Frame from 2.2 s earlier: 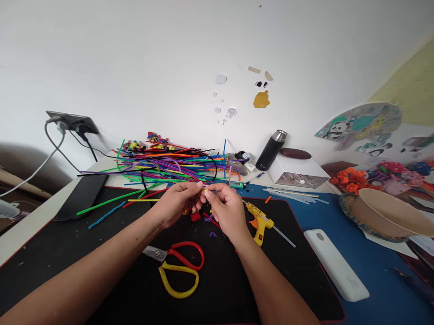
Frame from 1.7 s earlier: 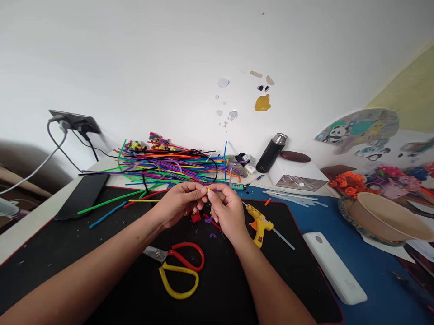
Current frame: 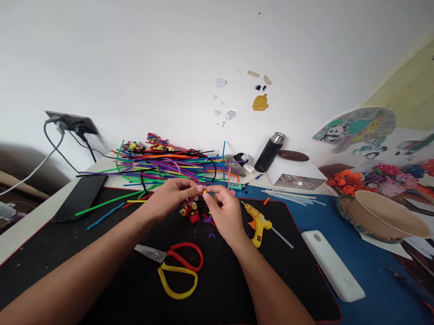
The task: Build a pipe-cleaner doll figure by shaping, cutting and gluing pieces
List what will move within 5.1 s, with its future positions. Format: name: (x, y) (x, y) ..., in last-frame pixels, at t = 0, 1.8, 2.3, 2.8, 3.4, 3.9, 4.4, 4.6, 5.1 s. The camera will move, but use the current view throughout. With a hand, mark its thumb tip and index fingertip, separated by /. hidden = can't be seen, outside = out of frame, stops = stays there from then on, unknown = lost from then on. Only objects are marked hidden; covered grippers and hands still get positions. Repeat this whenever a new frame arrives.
small yellow pipe-cleaner piece: (204, 191) (191, 179) (188, 176) (179, 167) (176, 163) (178, 164) (181, 165) (181, 166) (186, 172)
curved yellow pipe-cleaner piece: hidden (205, 208) (205, 208) (204, 203) (201, 216) (198, 227) stops
yellow hot glue gun: (258, 222) (258, 222) (258, 222) (258, 222) (258, 222) (258, 222) (258, 222) (258, 222) (251, 218)
left hand: (208, 191)/(199, 198) (192, 178)/(188, 183) (189, 173)/(186, 182) (178, 164)/(177, 175) (176, 161)/(175, 170) (179, 163)/(176, 173) (182, 166)/(179, 175) (182, 165)/(180, 175) (186, 171)/(185, 181)

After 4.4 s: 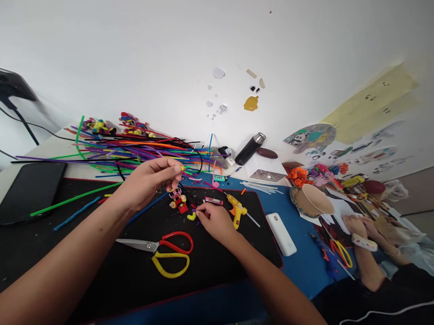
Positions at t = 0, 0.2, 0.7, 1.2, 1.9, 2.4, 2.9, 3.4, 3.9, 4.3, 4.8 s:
small yellow pipe-cleaner piece: (182, 167) (182, 168) (188, 173) (190, 175) stops
yellow hot glue gun: (237, 209) (237, 209) (236, 209) (240, 210) (246, 207) (250, 200) (242, 198) (239, 197) (239, 196) (237, 193) (238, 190)
left hand: (186, 169)/(179, 175) (186, 168)/(179, 175) (190, 173)/(184, 181) (193, 175)/(186, 181) (195, 176)/(188, 184) (195, 175)/(187, 182) (195, 176)/(188, 181) (198, 178)/(190, 184) (197, 177)/(189, 183) (195, 176)/(189, 179) (195, 175)/(189, 179)
right hand: (199, 213)/(196, 213) (216, 211)/(214, 216) (233, 214)/(237, 222) (236, 214)/(239, 224) (242, 212)/(237, 219) (231, 205)/(221, 211) (218, 201)/(206, 214) (214, 200)/(207, 220) (213, 198)/(212, 224) (211, 196)/(211, 225) (211, 194)/(211, 227)

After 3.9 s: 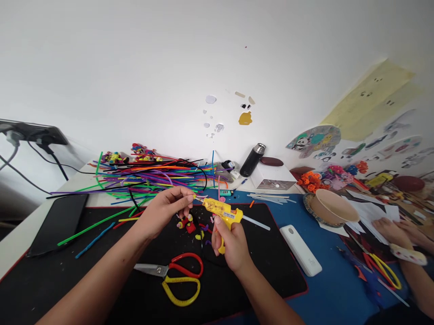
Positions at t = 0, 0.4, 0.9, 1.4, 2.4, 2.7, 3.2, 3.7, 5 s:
small yellow pipe-cleaner piece: (195, 196) (193, 194) (193, 194) (192, 193) (192, 194) (193, 194) (156, 170) (136, 163) (196, 197)
yellow hot glue gun: (224, 214) (222, 212) (222, 210) (221, 211) (221, 211) (222, 212) (235, 213) (250, 220) (250, 224)
left hand: (198, 196)/(192, 202) (196, 195)/(192, 198) (195, 194)/(192, 198) (195, 194)/(191, 196) (195, 195)/(190, 197) (195, 194)/(191, 198) (158, 174)/(151, 177) (148, 165)/(138, 171) (196, 198)/(193, 201)
right hand: (215, 215)/(218, 242) (213, 213)/(217, 243) (213, 212)/(217, 246) (212, 211)/(218, 245) (212, 212)/(217, 247) (213, 212)/(218, 247) (230, 212)/(222, 224) (249, 212)/(241, 222) (208, 237)/(206, 234)

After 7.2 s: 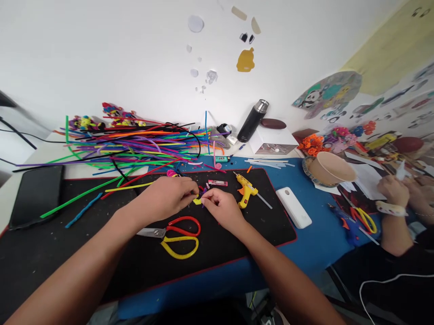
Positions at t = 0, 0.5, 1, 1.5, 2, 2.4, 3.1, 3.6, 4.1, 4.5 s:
left hand: (193, 195)/(194, 199) (195, 197)/(194, 201) (194, 197)/(193, 202) (195, 198)/(194, 202) (195, 199)/(194, 204) (200, 196)/(198, 200) (201, 197)/(198, 199) (200, 199)/(199, 196) (201, 197)/(201, 193) (200, 194)/(200, 189)

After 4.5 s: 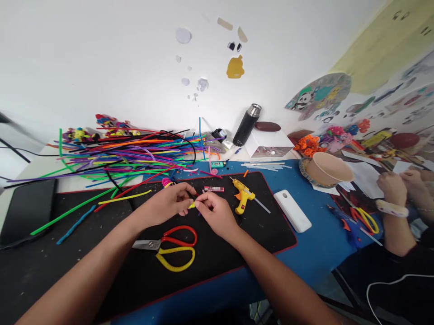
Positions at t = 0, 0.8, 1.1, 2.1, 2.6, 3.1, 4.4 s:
small yellow pipe-cleaner piece: (191, 206) (193, 206) (193, 205) (202, 199) (201, 198) (201, 203) (165, 173)
curved yellow pipe-cleaner piece: (193, 206) (194, 206) (194, 206) (204, 202) (203, 199) (204, 205) (171, 176)
left hand: (195, 203)/(195, 197) (198, 202)/(198, 197) (201, 196)/(198, 197) (205, 208)/(207, 198) (206, 202)/(204, 199) (204, 207)/(206, 206) (172, 176)/(169, 174)
right hand: (196, 203)/(196, 205) (195, 204)/(195, 204) (196, 203)/(197, 205) (206, 198)/(206, 201) (207, 199)/(203, 200) (208, 194)/(207, 200) (197, 193)/(196, 188)

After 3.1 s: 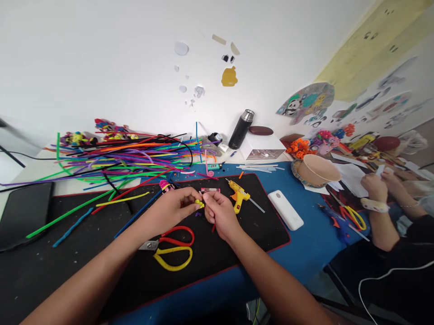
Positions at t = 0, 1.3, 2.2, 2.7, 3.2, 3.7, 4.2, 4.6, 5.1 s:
small yellow pipe-cleaner piece: (198, 202) (164, 173) (187, 189) (186, 191) (186, 192) stops
curved yellow pipe-cleaner piece: (201, 204) (170, 175) (191, 191) (189, 193) (189, 194) stops
left hand: (201, 206)/(202, 205) (171, 175)/(168, 174) (189, 196)/(191, 184) (186, 198)/(193, 189) (187, 197)/(193, 193) (188, 197)/(193, 195) (192, 200)/(197, 188) (191, 197)/(195, 196) (192, 200)/(197, 188)
right hand: (205, 193)/(203, 200) (194, 193)/(193, 189) (194, 184)/(196, 194) (193, 187)/(195, 197) (193, 188)/(195, 197) stops

